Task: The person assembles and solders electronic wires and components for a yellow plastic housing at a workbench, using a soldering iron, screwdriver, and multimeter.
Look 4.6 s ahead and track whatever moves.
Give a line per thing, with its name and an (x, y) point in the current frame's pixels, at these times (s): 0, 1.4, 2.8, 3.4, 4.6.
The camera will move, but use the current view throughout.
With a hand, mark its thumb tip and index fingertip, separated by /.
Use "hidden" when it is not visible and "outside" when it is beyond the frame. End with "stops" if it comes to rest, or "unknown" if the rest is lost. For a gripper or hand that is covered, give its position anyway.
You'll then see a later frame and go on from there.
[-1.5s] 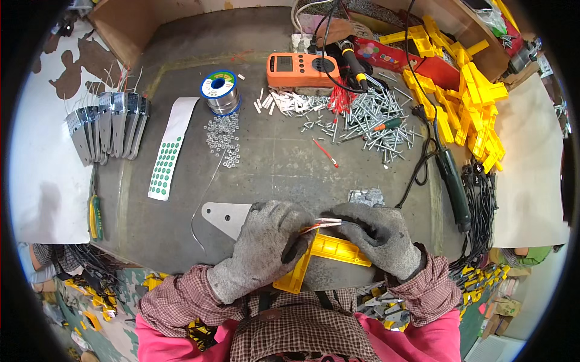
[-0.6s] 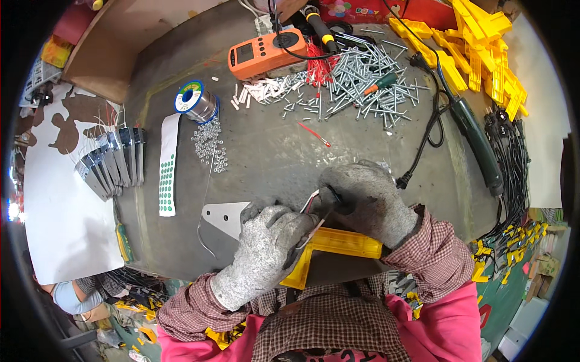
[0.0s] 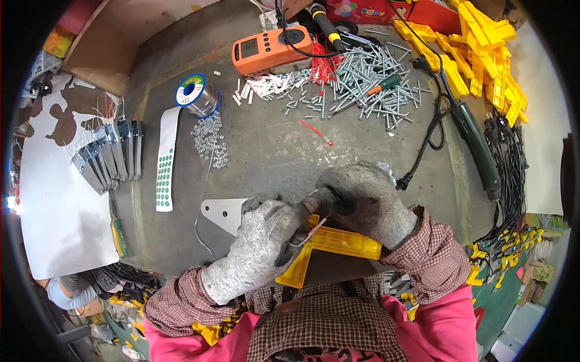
yellow housing with metal heating plate: (299, 238) (205, 222) (240, 284) (269, 213) (243, 208)
green and orange hand screwdriver: (375, 90) (367, 182) (337, 104) stops
black power cord with plug: (436, 127) (436, 127) (446, 124) (434, 149) (427, 144)
left hand: (300, 238)/(308, 208) (316, 252)/(317, 227) (339, 243)/(329, 189) (294, 238)/(302, 221) (307, 251)/(312, 222)
right hand: (329, 204)/(326, 194) (327, 204)/(328, 191) (411, 186)/(409, 166) (391, 195)/(389, 182) (324, 205)/(302, 189)

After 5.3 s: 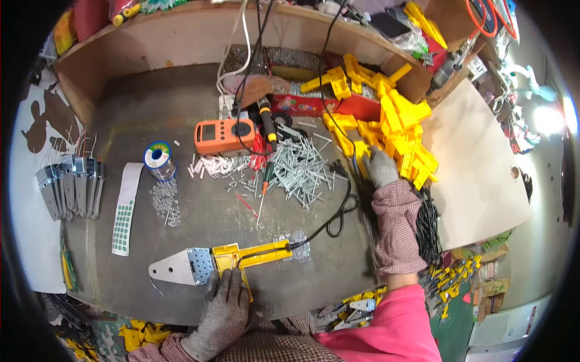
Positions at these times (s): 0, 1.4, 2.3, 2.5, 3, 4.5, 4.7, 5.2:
yellow housing with metal heating plate: (223, 260) (201, 267) (199, 273) stops
yellow plastic housing cover: (364, 154) (221, 268) (218, 277) stops
left hand: (255, 313)/(240, 286) (255, 307)/(245, 288) (226, 180)/(227, 171) (238, 183)/(238, 169) (215, 282)/(217, 273) (258, 231)/(263, 222) (273, 241)/(284, 230) (250, 221)/(253, 211)
right hand: (364, 157)/(368, 148) (256, 258)/(251, 234) (251, 177)/(244, 163) (250, 174)/(242, 165) (252, 273)/(250, 264) (247, 171)/(244, 161) (246, 175)/(240, 169) (258, 174)/(254, 162)

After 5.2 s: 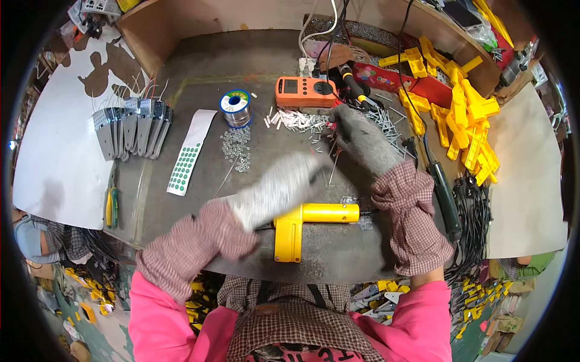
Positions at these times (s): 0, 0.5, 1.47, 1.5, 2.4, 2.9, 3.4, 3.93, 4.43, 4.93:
yellow housing with metal heating plate: (272, 220) (272, 220) (274, 220) (274, 219) (267, 217) (269, 220) (266, 223) (264, 206) (266, 212) (266, 217)
yellow plastic housing cover: (293, 219) (293, 219) (298, 215) (299, 215) (291, 215) (290, 233) (293, 222) (294, 222) (294, 228) (294, 230)
dark green electric screwdriver: (445, 199) (445, 199) (445, 199) (445, 199) (445, 199) (445, 199) (436, 192) (460, 182) (425, 219) (430, 216)
left hand: (322, 181)/(327, 171) (305, 141)/(300, 132) (306, 187)/(314, 168) (317, 174)/(320, 156) (313, 185)/(320, 177) (313, 211)/(332, 195) (301, 226)/(304, 204) (330, 224)/(340, 195) (324, 231)/(336, 203) (323, 232)/(332, 204)
right hand: (337, 136)/(334, 123) (324, 134)/(321, 118) (347, 224)/(348, 213) (348, 224)/(348, 213) (348, 251)/(341, 241) (321, 235)/(313, 220) (432, 205)/(447, 186) (490, 179)/(452, 149) (425, 252)/(381, 202) (449, 251)/(403, 159)

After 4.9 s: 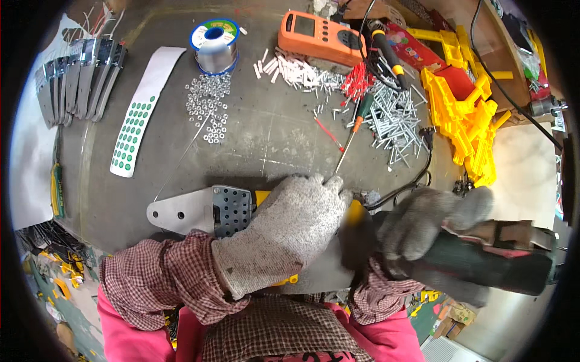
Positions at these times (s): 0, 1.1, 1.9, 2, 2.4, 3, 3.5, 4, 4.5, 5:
yellow housing with metal heating plate: (250, 208) (257, 190) (272, 185) (263, 188) (268, 189) (264, 193) (264, 212) (261, 222) (253, 229) (253, 229)
yellow plastic housing cover: (285, 226) (298, 247) (310, 202) (305, 242) (307, 245) (307, 218) (292, 222) (288, 244) (290, 231) (290, 231)
dark green electric screwdriver: (462, 253) outside (369, 350) outside outside outside (420, 358) (440, 334) (439, 216) (416, 207)
left hand: (321, 230)/(336, 196) (326, 213)/(332, 185) (347, 213)/(341, 194) (334, 218)/(331, 197) (332, 221)/(334, 200) (338, 220)/(337, 203) (285, 229)/(283, 187) (281, 241)/(278, 189) (226, 152)/(228, 141) (230, 212)/(227, 202)
right hand: (478, 306)/(492, 215) (362, 325)/(447, 311) outside outside outside/(353, 361) (336, 352)/(322, 343) (426, 322)/(346, 213) (303, 264)/(299, 206) (470, 214)/(466, 176) (448, 196)/(439, 180)

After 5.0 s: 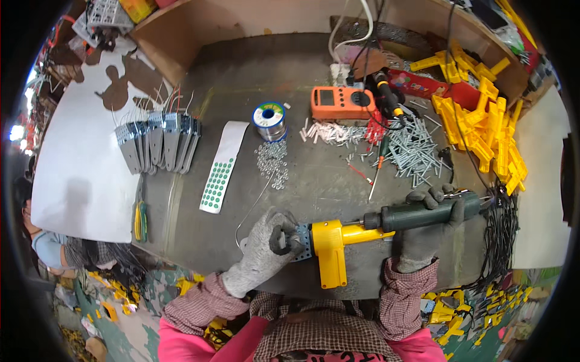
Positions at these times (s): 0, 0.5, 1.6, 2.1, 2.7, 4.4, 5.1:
yellow housing with metal heating plate: (308, 242) (309, 240) (313, 246) (318, 248) (309, 237) (306, 253) (267, 239)
yellow plastic housing cover: (332, 241) (331, 241) (337, 244) (341, 247) (333, 238) (332, 246) (285, 219)
black power cord with plug: (449, 172) (449, 172) (449, 172) (449, 172) (449, 172) (449, 172) (367, 155)
dark green electric screwdriver: (424, 213) (412, 209) (404, 208) (403, 210) (425, 235) (478, 204) hidden
left hand: (293, 237)/(291, 228) (299, 242)/(294, 233) (304, 247)/(303, 234) (304, 247)/(309, 233) (276, 185)/(273, 176) (303, 272)/(300, 237) (250, 240)/(243, 228)
right hand: (460, 201)/(450, 190) (466, 203)/(452, 186) (465, 202)/(450, 190) (468, 202)/(454, 198) (470, 222)/(459, 199) (457, 215)/(477, 196) (356, 88)/(353, 79)

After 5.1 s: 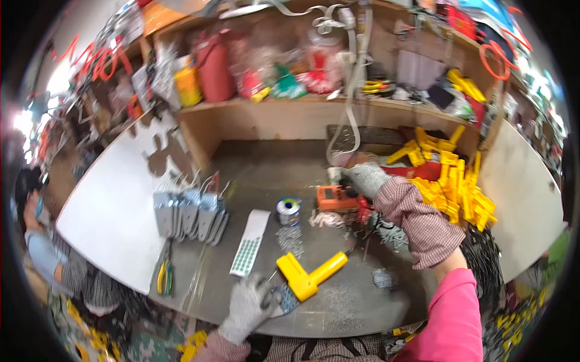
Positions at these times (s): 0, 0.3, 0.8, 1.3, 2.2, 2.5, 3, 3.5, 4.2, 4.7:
yellow housing with metal heating plate: (292, 294) (296, 291) (296, 291) (296, 291) (296, 291) (292, 292) (298, 279) (304, 271) outside hidden
yellow plastic housing cover: (305, 280) (309, 277) (309, 277) (309, 277) (309, 277) (302, 279) (309, 267) (313, 258) outside hidden
black power cord with plug: (362, 231) (374, 229) (376, 226) (377, 228) (370, 215) (370, 215) (381, 220) (374, 216) hidden hidden
sheet of green round stickers: (250, 243) (256, 241) (257, 239) (262, 235) (243, 244) stops
left hand: (276, 297)/(271, 287) (260, 245)/(250, 216) (260, 243)/(251, 229) (262, 227)/(262, 226) (232, 249)/(224, 232) (286, 325)/(282, 296) (337, 276)/(327, 262) (338, 267)/(328, 253) outside (193, 352)/(186, 340)
right hand: (353, 184)/(350, 178) (356, 188)/(354, 182) (358, 187)/(359, 177) (360, 189)/(359, 182) (300, 244)/(301, 240) (314, 270)/(304, 264) (362, 200)/(360, 188) (365, 191)/(364, 177) (339, 302)/(336, 303) outside/(416, 360)

